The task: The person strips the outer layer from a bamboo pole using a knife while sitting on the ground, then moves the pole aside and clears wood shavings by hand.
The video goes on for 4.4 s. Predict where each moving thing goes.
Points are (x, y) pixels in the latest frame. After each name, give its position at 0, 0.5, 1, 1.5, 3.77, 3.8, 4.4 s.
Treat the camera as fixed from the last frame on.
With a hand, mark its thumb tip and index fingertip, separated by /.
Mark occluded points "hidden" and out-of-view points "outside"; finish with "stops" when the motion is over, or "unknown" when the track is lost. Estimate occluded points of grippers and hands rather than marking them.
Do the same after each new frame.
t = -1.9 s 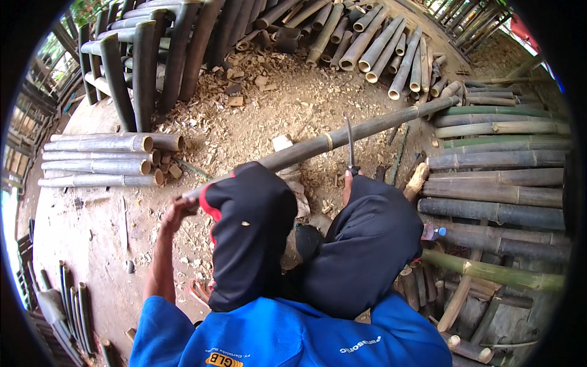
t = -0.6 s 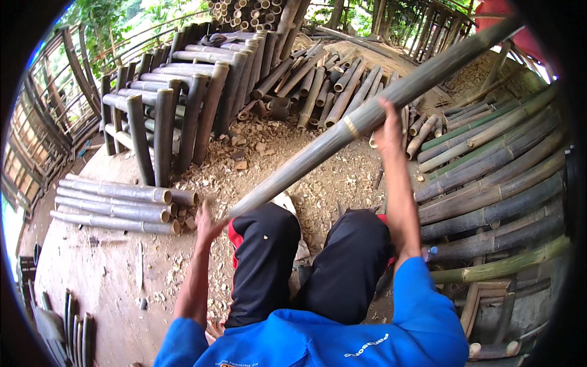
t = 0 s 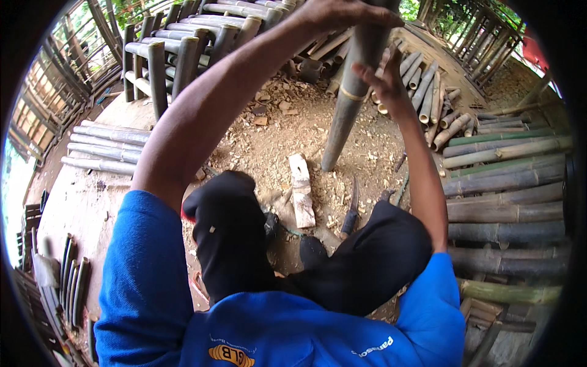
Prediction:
long grey bamboo pole: (354, 90) (239, 86) (185, 162) (183, 165) (214, 167) stops
curved knife with black handle: (353, 207) (353, 207) (353, 207) (353, 207) (302, 171) (300, 167) (313, 176)
left hand: (392, 18)/outside (204, 46)/(203, 44) (178, 153)/(176, 161) (227, 174)/(224, 153) (241, 175)/(241, 168) stops
right hand: (354, 70)/(375, 45) (320, 163)/(330, 135) (311, 189)/(311, 171) (270, 157)/(270, 142) (302, 167)/(307, 162) stops

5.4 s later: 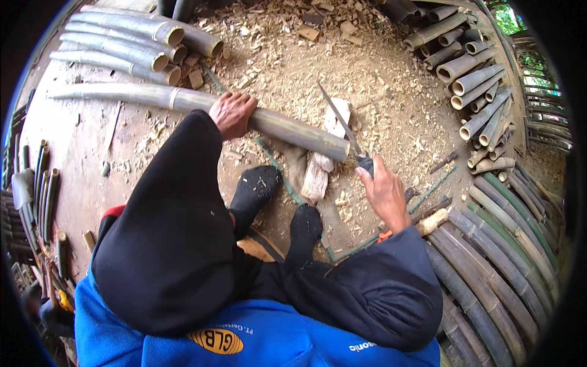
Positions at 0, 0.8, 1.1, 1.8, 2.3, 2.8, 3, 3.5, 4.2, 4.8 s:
long grey bamboo pole: (191, 101) (197, 109) (187, 89) (169, 76) (196, 101) (201, 102) (194, 106) (184, 106) (177, 107) (163, 113)
curved knife with black handle: (351, 138) (352, 152) (365, 155) (370, 105) (384, 148) (373, 157) (365, 137) (357, 133) (340, 141) (314, 120)
left hand: (246, 122)/(249, 109) (246, 127)/(250, 117) (246, 114)/(248, 102) (215, 108)/(221, 92) (249, 125)/(252, 112) (256, 124)/(259, 110) (247, 119)/(248, 108) (235, 119)/(238, 108) (225, 125)/(228, 115) (217, 129)/(218, 120)
right hand: (364, 173)/(374, 165) (363, 173)/(373, 167) (370, 165)/(381, 159) (369, 143)/(378, 135) (381, 176)/(391, 165) (379, 183)/(387, 178) (377, 173)/(388, 164) (352, 165)/(365, 155) (350, 172)/(362, 165) (323, 165)/(339, 156)

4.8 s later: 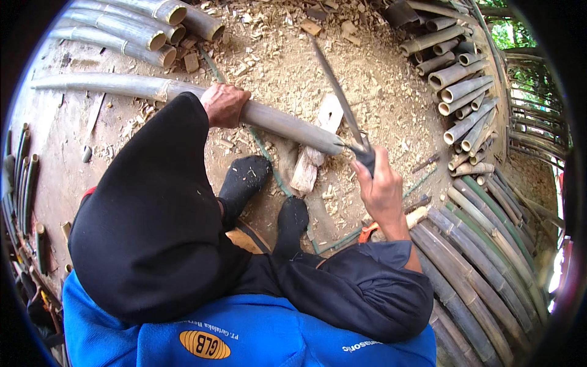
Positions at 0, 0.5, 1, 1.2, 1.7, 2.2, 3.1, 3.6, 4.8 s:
long grey bamboo pole: (179, 90) (191, 85) (182, 78) (179, 90) (187, 92) (189, 89) (189, 81) (194, 88) (178, 94)
curved knife with black handle: (351, 121) (376, 142) (354, 150) (344, 129) (361, 119) (364, 114) (373, 126) (381, 139) (355, 124)
left hand: (237, 115)/(240, 105) (243, 109)/(249, 98) (239, 98)/(245, 91) (234, 108)/(241, 97) (242, 122)/(250, 104) (247, 114)/(252, 103) (248, 101)/(256, 91) (257, 116)/(260, 100) (247, 114)/(254, 105)
right hand: (357, 164)/(370, 158) (362, 164)/(373, 156) (355, 164)/(367, 158) (353, 161)/(362, 157) (369, 160)/(378, 158) (366, 158)/(377, 153) (366, 158)/(377, 155) (374, 167)/(386, 163) (360, 170)/(372, 166)

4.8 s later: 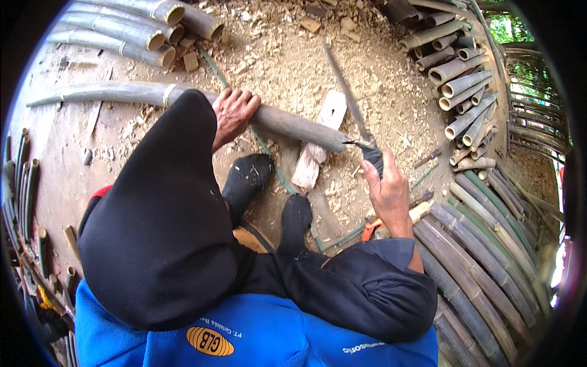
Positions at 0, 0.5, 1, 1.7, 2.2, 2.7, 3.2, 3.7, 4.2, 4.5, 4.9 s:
long grey bamboo pole: (179, 94) (180, 95) (222, 89) (235, 69) (162, 47) outside hidden hidden outside stops
curved knife with black handle: (359, 121) (374, 130) (375, 157) (364, 171) stops
pale notched wooden block: (316, 149) (316, 149) (316, 149) (316, 149) (316, 149) (316, 149) (316, 149) (316, 149) (340, 138) (369, 127) (363, 131)
left hand: (249, 113)/(256, 103) (251, 112)/(257, 104) (275, 107)/(282, 95) (193, 58)/(186, 65) (156, 35)/(156, 38) outside outside outside (358, 175)/(353, 161) (378, 184)/(376, 172) (379, 185)/(378, 175)
right hand: (365, 168)/(377, 164) (369, 168)/(379, 167) (382, 174)/(390, 172) (378, 151)/(392, 132) (352, 201)/(369, 169) (332, 117)/(353, 86) outside (378, 141)/(383, 134) (368, 164)/(392, 152) (420, 168)/(433, 160) (410, 174)/(426, 165)

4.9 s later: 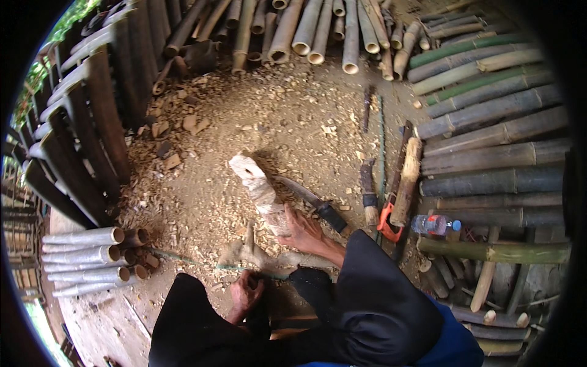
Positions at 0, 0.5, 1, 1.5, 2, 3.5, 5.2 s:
curved knife with black handle: (313, 201) (313, 201) (315, 204) (341, 198) stops
left hand: (262, 281)/(254, 275) (258, 269)/(255, 264) (239, 268)/(236, 262) (205, 193)/(192, 183) (199, 177)/(184, 168) (111, 284)/(103, 271) (200, 177)/(185, 165)
right hand: (278, 240)/(290, 201) (279, 222)/(286, 198) (292, 222)/(302, 211) (296, 211)/(297, 215) (240, 265)/(238, 281) (242, 295)/(244, 285) (277, 254)/(282, 244)

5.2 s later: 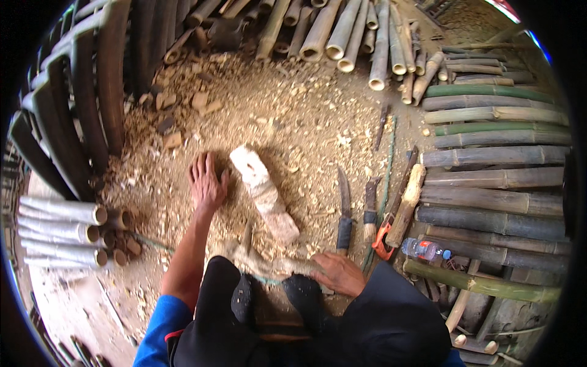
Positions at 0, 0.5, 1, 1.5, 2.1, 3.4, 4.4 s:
short blue-grey bamboo tube: (381, 46) (381, 46) (381, 46) (381, 46) (349, 26) (344, 43) (337, 31)
left hand: (223, 168)/(206, 150) (235, 150)/(214, 132) (291, 86)/(266, 58) unknown
right hand: (314, 273)/(319, 262) (364, 222)/(373, 219) (393, 140)/(398, 145) (387, 57)/(385, 67) (344, 60)/(359, 62) (346, 76)/(365, 67) (312, 43)/(317, 32)

